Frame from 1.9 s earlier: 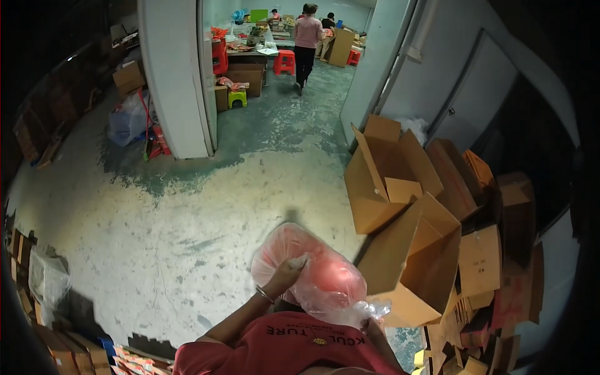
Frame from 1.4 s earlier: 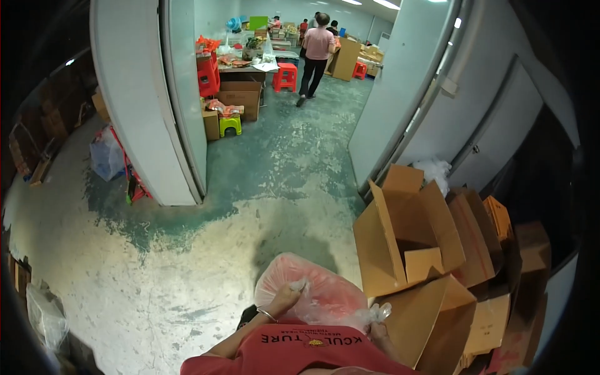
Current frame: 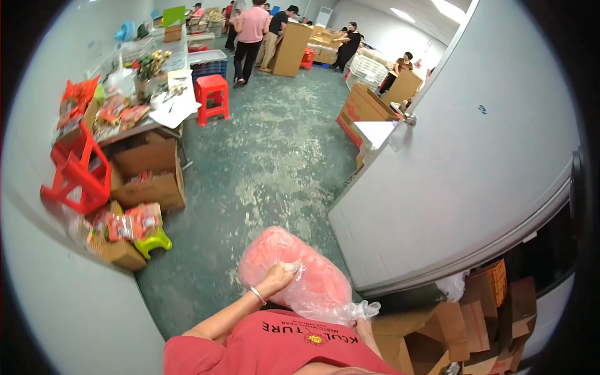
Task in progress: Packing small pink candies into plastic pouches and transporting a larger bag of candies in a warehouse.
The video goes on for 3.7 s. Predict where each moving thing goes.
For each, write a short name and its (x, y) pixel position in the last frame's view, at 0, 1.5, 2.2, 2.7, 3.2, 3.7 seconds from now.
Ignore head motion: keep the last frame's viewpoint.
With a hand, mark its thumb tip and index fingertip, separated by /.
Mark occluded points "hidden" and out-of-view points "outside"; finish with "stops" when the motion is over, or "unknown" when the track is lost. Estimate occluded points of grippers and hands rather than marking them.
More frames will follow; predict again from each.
large clear bag of pink candies: (296, 275) (309, 91) (324, 74) (328, 64) (330, 58) (331, 53)
left hand: (299, 265)/(300, 269) (305, 85)/(303, 90) (324, 69)/(321, 72) (326, 61)/(325, 64) (329, 56)/(328, 58) (328, 51)/(327, 53)
right hand: (357, 313)/(352, 314) (330, 104)/(327, 105) (337, 84)/(336, 85) (339, 69)/(338, 70) (340, 62)/(339, 63) (341, 56)/(340, 56)

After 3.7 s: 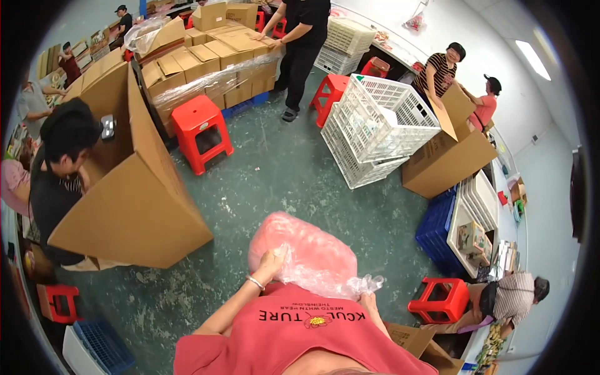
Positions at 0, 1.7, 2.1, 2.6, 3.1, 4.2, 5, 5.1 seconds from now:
large clear bag of pink candies: (305, 255) (314, 72) (323, 50) (341, 43) (356, 43) (401, 46) stops
left hand: (287, 248)/(287, 256) (290, 63)/(292, 67) (311, 44)/(310, 46) (331, 33)/(330, 35) (357, 37)/(354, 39) (391, 38)/(392, 40) (385, 37)/(383, 39) (386, 33)/(385, 35)
right hand: (362, 291)/(359, 293) (334, 78)/(335, 84) (344, 58)/(342, 60) (354, 53)/(353, 54) (361, 51)/(364, 53) (411, 52)/(411, 52) (403, 43)/(401, 43) (403, 41)/(401, 41)

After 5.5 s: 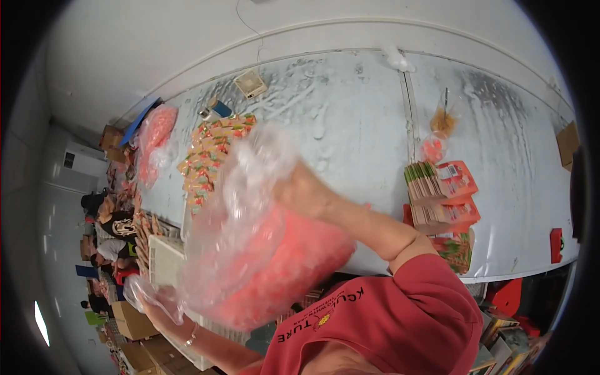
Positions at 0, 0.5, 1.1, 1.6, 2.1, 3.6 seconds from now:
large clear bag of pink candies: (262, 248) (318, 96) (348, 124) (347, 117) (342, 125) (344, 136)
left hand: (136, 288)/(145, 280) (254, 120)/(257, 118) (316, 148)/(316, 138) (302, 143)/(300, 123) (284, 85)/(280, 83) (316, 177)/(293, 166)
right hand: (264, 184)/(251, 168) (377, 92)/(376, 86) (426, 153)/(428, 148) (460, 99)/(460, 95) (387, 71)/(394, 73) (393, 184)/(400, 163)

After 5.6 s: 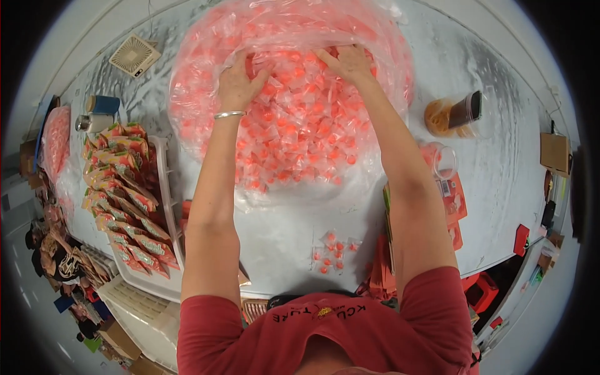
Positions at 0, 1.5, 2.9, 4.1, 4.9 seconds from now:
large clear bag of pink candies: (292, 98) (302, 121) (322, 122) stops
red printed candy pouch: (201, 242) (201, 242) (204, 259) (217, 258) (212, 251)
left hand: (266, 72)/(248, 57) (254, 100)/(240, 103) (199, 266)/(195, 262) (224, 272)/(225, 266) (230, 254)/(223, 255)
right hand: (321, 54)/(338, 48) (345, 64)/(355, 45) unknown

